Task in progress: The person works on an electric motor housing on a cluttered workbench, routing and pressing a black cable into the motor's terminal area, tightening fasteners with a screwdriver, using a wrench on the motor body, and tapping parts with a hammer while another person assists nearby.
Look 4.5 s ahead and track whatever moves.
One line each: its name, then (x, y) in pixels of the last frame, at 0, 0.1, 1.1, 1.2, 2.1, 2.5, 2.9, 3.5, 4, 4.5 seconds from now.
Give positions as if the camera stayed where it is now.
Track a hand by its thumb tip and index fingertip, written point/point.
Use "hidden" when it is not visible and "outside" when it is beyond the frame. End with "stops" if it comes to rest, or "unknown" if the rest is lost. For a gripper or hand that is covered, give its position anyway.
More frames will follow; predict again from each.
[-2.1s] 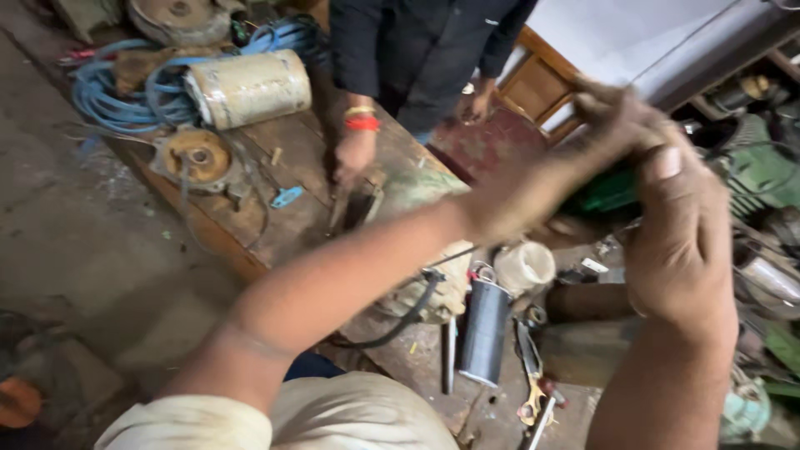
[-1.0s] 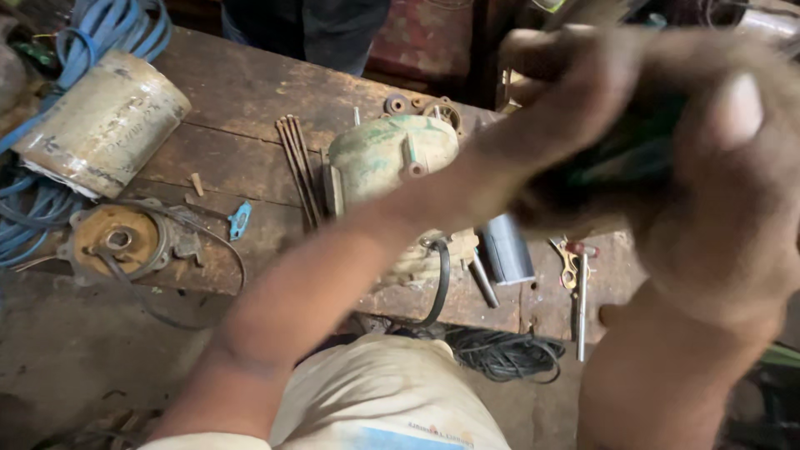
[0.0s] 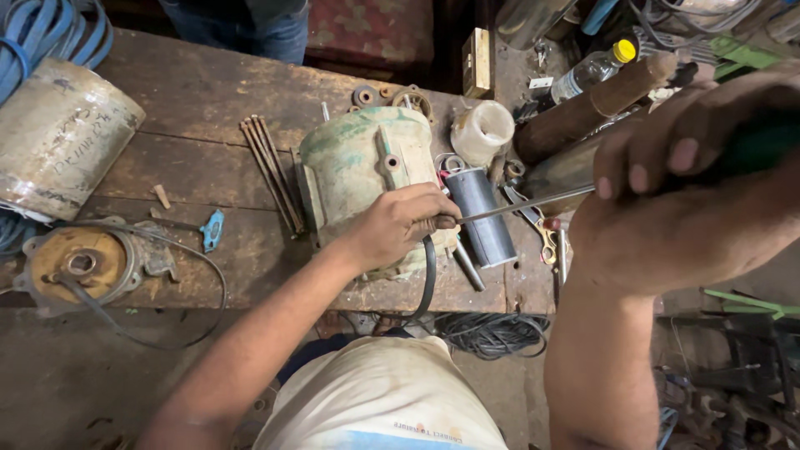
long green-handled screwdriver: (588, 189) (585, 190) (627, 143) (599, 140) (574, 161) (604, 142) (602, 153) (599, 171) (596, 186) hidden
left hand: (448, 229)/(454, 213) (449, 228)/(456, 214) (705, 195)/(689, 132) (530, 185)/(529, 168) (454, 203)/(454, 202) (681, 71)/(735, 90) (693, 110)/(711, 75) (623, 128)/(654, 50) (627, 171)/(633, 126) (560, 132)/(589, 137)
right hand: outside/(687, 181) outside/(687, 176) (763, 110)/(666, 158) outside/(650, 149) (726, 136)/(635, 133) (660, 64)/(632, 69) (715, 80)/(683, 51) (709, 47)/outside (690, 98)/(620, 61) (713, 92)/(688, 75)

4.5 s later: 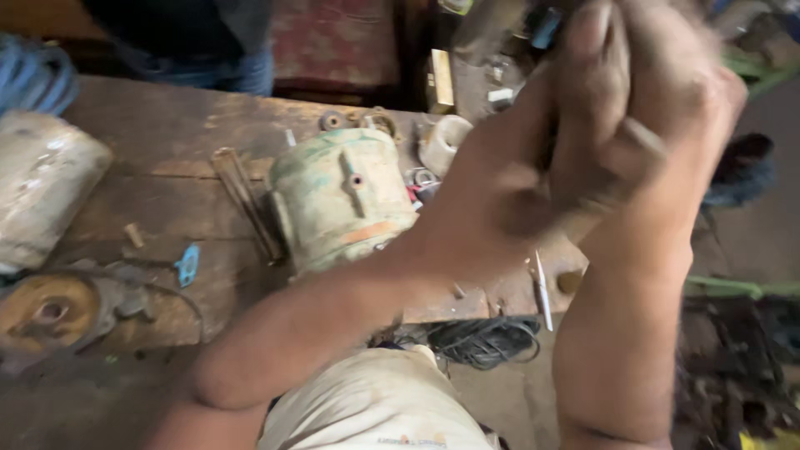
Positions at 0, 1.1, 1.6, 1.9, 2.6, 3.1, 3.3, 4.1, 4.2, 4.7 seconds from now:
long green-handled screwdriver: hidden (523, 136) hidden hidden hidden (568, 121) (514, 213) (538, 133) (542, 121) (441, 170)
left hand: (485, 134)/(525, 138) (544, 117)/outside (573, 136)/(509, 2) (606, 135)/(532, 7) (592, 115)/(543, 62) (527, 34)/(534, 118) (560, 3)/(545, 61) (530, 51)/(547, 45) (519, 65)/(539, 58) (308, 245)/(301, 240)
right hand: (613, 88)/(597, 75) (570, 42)/(544, 37) (572, 58)/(543, 73) (609, 70)/(550, 72) (602, 54)/(565, 66) (642, 58)/(579, 67) (606, 50)/(563, 56) (647, 28)/(520, 7) (633, 19)/(522, 16) (639, 66)/(541, 75)

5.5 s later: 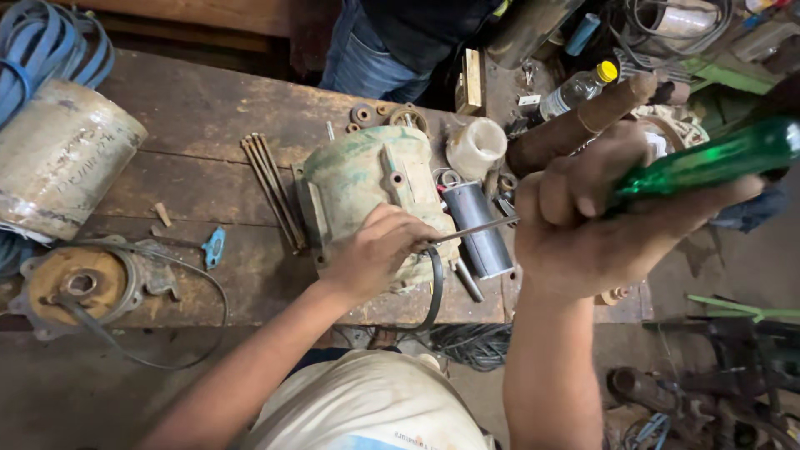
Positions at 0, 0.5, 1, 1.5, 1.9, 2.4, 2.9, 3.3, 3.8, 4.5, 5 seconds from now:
long green-handled screwdriver: (619, 191) (581, 220) (505, 230) (500, 219) (513, 214) (490, 231) (493, 214) (483, 221) (524, 201) (516, 231) (553, 187)
right hand: (742, 217)/(603, 213) (717, 230)/(581, 206) (707, 202)/(674, 187) (632, 170)/(583, 185) (671, 131)/(604, 149) (699, 141)/(594, 174) (700, 135)/(622, 90) (736, 152)/(634, 150) (758, 188)/(625, 113) (756, 196)/(710, 207) (725, 127)/(622, 94)

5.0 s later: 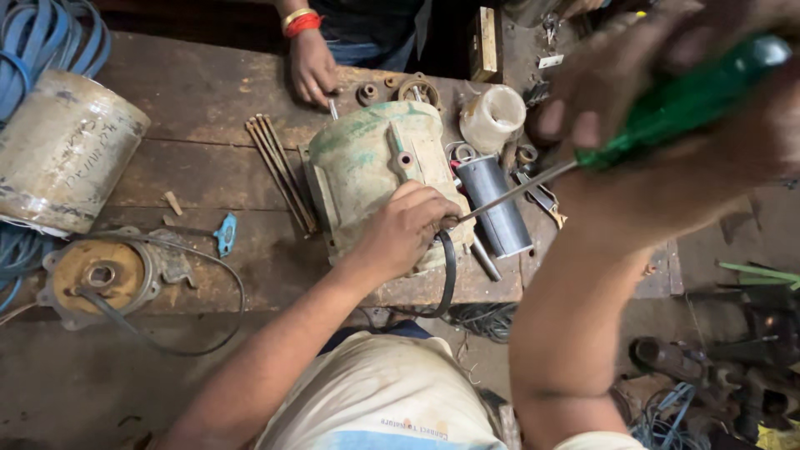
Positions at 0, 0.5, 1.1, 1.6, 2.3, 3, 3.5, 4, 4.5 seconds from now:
long green-handled screwdriver: (575, 162) (585, 183) (586, 165) (710, 266) (567, 244) stops
black motor power cable: (449, 280) (449, 280) (449, 280) (449, 280) (378, 282) (413, 268) (430, 309) (453, 299) (444, 283)
left hand: (428, 226)/(454, 211) (437, 216)/(442, 202) (441, 211)/(441, 202) (426, 285)/(419, 279) (375, 276)/(385, 284) (410, 295)/(415, 301) (415, 303)/(427, 308) (436, 325)/(431, 310) (450, 283)/(429, 292)
right hand: outside/(666, 51) outside/(664, 107) outside/(733, 59) (736, 283)/(754, 283) (561, 281)/(569, 266) (733, 277)/(692, 252) (564, 314)/(540, 319) (549, 324)/(534, 326) (535, 312)/(523, 308)

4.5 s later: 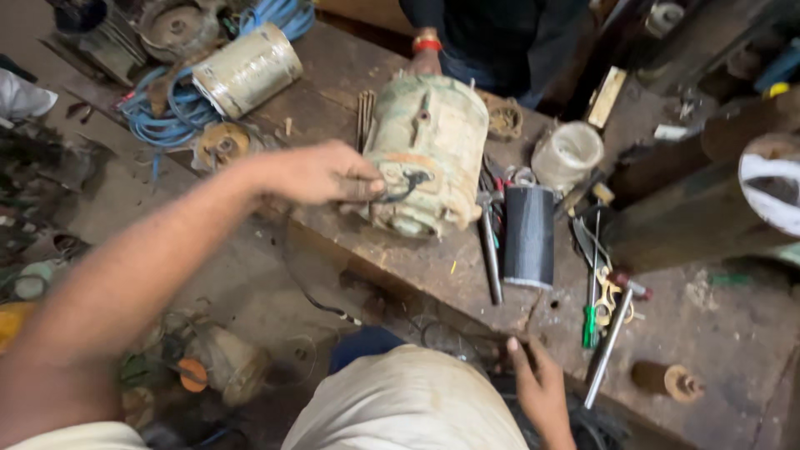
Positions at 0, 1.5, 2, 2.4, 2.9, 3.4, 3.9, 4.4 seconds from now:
black electrical tape roll: (522, 177) (522, 177) (551, 169) (582, 161) (544, 311) (513, 366) (450, 335) (424, 298)
black motor power cable: (381, 196) (392, 234) (389, 213) (370, 242) (388, 264) (399, 258) (391, 232) (389, 240)
left hand: (382, 193)/(374, 208) (374, 244)/(372, 252) (360, 225)/(361, 237) (353, 258)/(349, 240) (484, 334)/(482, 310) (506, 367)/(509, 340) (428, 320)/(425, 309) (372, 265)/(368, 242)
right hand: (511, 344)/(504, 339) (538, 247)/(545, 235) (514, 151)/(519, 154) (578, 149)/(582, 137) (542, 319)/(573, 311) (509, 391)/(535, 374) (432, 350)/(453, 335) (399, 297)/(402, 302)

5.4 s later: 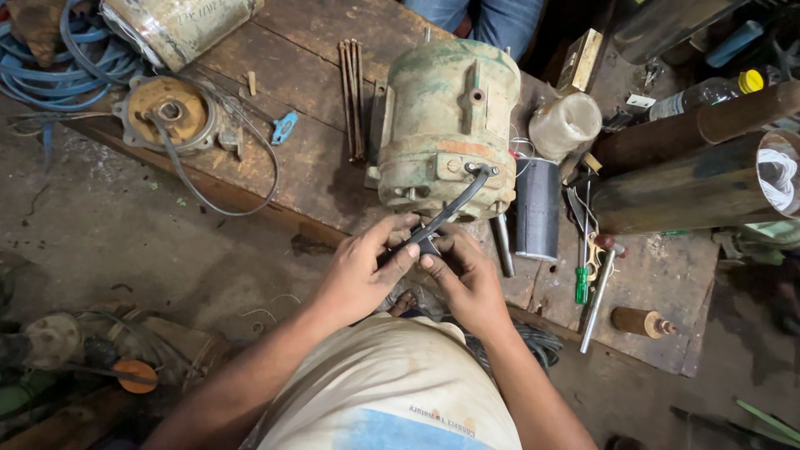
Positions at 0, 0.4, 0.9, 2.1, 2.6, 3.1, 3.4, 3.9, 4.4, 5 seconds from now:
black electrical tape roll: (425, 241) (445, 272) (418, 230) (408, 223) (449, 234) (441, 232) (437, 222) (458, 239) (430, 215) (431, 209)
black motor power cable: (434, 226) (417, 224) (433, 230) (437, 227) (466, 203) (452, 214) (474, 195) (454, 216) (464, 209) (466, 208)
left hand: (416, 251)/(410, 217) (404, 243)/(403, 223) (416, 254)/(408, 214) (421, 231)/(420, 233) (432, 261)/(420, 235) (437, 220)/(423, 231) (454, 256)/(436, 230) (437, 234)/(430, 238) (449, 219)/(441, 244) (455, 228)/(442, 215)
right hand: (422, 261)/(431, 254) (448, 292)/(451, 290) (422, 253)/(420, 240) (440, 242)/(467, 193) (481, 231)/(483, 195) (464, 237)/(461, 238) (470, 205)/(473, 227) (473, 235)/(461, 241) (471, 225)/(462, 223) (478, 208)/(466, 210)

